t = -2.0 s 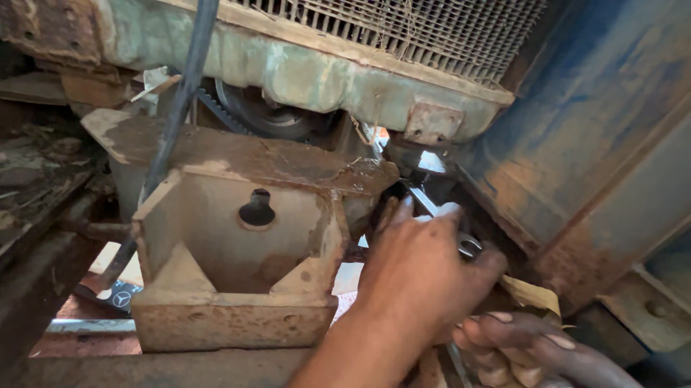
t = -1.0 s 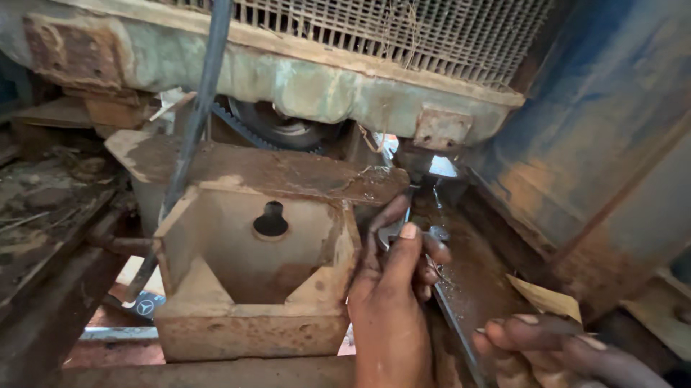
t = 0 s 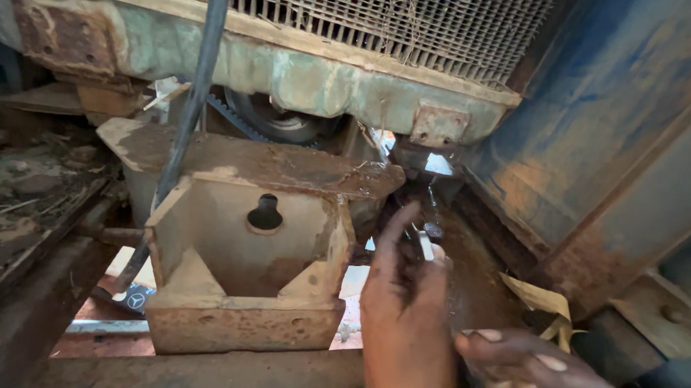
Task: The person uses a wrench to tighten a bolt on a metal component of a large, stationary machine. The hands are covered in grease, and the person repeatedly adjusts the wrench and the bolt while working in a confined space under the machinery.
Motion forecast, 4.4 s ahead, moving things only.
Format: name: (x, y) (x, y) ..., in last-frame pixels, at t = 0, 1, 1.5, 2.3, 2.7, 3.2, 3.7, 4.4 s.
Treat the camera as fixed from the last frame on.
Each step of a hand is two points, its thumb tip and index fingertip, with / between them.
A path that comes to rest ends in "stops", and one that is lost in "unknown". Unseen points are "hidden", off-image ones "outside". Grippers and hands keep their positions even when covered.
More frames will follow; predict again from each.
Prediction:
silver combination wrench: (421, 237) (437, 218) (434, 221) (440, 216) (432, 210) (406, 215) (394, 226) (396, 229)
left hand: (441, 258)/(425, 215) (468, 276)/(470, 250) (469, 274)/(469, 247) (491, 243)/(477, 221) (468, 246)/(481, 234) (396, 220)/(405, 208) (407, 239)/(398, 216) (417, 255)/(394, 226)
right hand: (543, 347)/(495, 338) (528, 360)/(484, 352) (525, 362)/(484, 351) (537, 357)/(487, 341) (523, 351)/(480, 344) (531, 361)/(489, 348) (538, 364)/(485, 347) (541, 368)/(490, 354)

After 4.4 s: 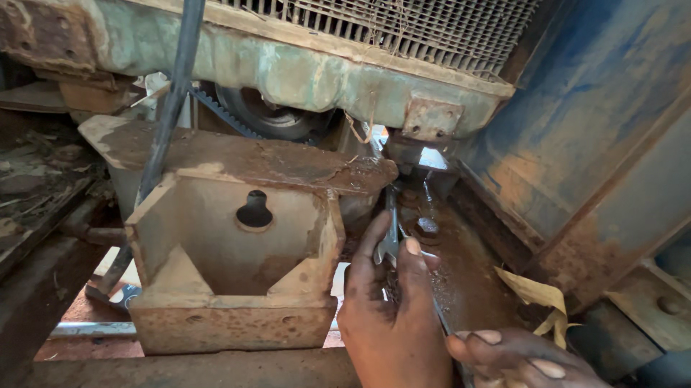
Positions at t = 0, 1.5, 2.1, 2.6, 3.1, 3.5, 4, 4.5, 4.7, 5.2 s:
silver combination wrench: (391, 225) (448, 210) (457, 207) (448, 210) (436, 206) (403, 212) (389, 204) (395, 225) (394, 238) (430, 219)
left hand: (413, 251)/(389, 222) (507, 255)/(486, 230) (517, 237)/(482, 238) (516, 247)/(472, 234) (502, 244)/(466, 221) (425, 226)/(410, 212) (374, 213)/(394, 208) (410, 232)/(389, 206) (416, 242)/(398, 215) (480, 271)/(467, 237)
right hand: (539, 362)/(489, 349) (537, 357)/(493, 355) (525, 360)/(483, 351) (522, 362)/(477, 349) (518, 357)/(472, 342) (499, 349)/(464, 341) (510, 358)/(465, 351) (491, 370)/(455, 362) (503, 372)/(467, 361) (502, 370)/(471, 361)

